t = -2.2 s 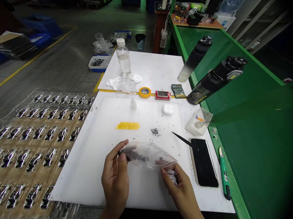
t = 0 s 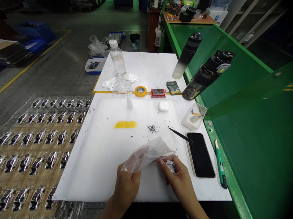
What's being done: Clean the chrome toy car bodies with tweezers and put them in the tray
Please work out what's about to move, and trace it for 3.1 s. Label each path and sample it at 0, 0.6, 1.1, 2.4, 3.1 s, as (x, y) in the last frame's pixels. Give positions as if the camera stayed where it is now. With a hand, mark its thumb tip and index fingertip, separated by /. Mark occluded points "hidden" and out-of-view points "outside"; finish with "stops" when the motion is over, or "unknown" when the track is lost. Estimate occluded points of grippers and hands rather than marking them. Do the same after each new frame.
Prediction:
clear plastic zip bag: (148, 155) (147, 147) (142, 150) (153, 140) (152, 137)
bunch of tiny black parts: hidden (151, 155) (152, 156) (153, 159) (151, 163)
left hand: (143, 160)/(147, 149) (139, 154)/(143, 148) (148, 160)/(148, 148) (145, 151)/(149, 140) (145, 151)/(144, 148)

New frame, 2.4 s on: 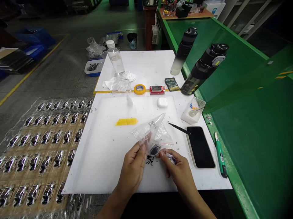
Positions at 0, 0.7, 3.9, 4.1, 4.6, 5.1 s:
clear plastic zip bag: (153, 134) (151, 131) (115, 83) (116, 85) (120, 85) (120, 85)
yellow tape roll: (140, 89) (140, 89) (136, 91) (131, 79) (121, 84) (121, 84)
bunch of tiny black parts: (153, 153) (152, 156) hidden hidden (146, 153) (146, 153)
left hand: (146, 144)/(149, 134) (145, 144)/(145, 142) (119, 83)/(115, 79) (122, 92)/(120, 88) (114, 88)/(110, 86) (114, 119)/(115, 107)
right hand: (160, 151)/(158, 156) (162, 152)/(158, 155) (134, 94)/(136, 89) (126, 83)/(128, 76) (109, 72)/(112, 67) (168, 159)/(168, 148)

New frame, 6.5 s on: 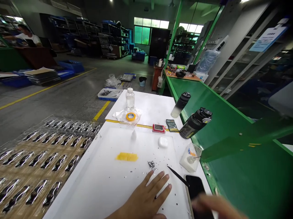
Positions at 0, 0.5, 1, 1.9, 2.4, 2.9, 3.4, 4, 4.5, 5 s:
dark green foil packet: (172, 125) (168, 127) (168, 130) outside outside outside outside outside outside outside
left hand: outside/(171, 188) (152, 186)/(155, 174) (119, 198)/(122, 174) outside (153, 217)/outside (147, 199)/outside outside outside (148, 214)/outside outside
right hand: (183, 176)/(183, 167) (163, 121)/(166, 118) (168, 122)/(171, 122) outside outside outside outside outside outside outside

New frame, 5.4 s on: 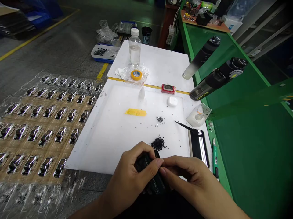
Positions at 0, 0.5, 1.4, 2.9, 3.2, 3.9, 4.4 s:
dark green foil packet: (152, 174) (152, 175) (151, 178) (138, 154) (148, 169) outside outside
left hand: (160, 158)/(155, 163) (159, 160)/(152, 164) (156, 157)/(161, 167) (141, 133)/(141, 140) (152, 150)/(150, 155) (156, 203)/(155, 197) (162, 207)/(160, 213)
right hand: (160, 166)/(152, 174) (159, 168)/(151, 178) (157, 161)/(161, 164) unknown

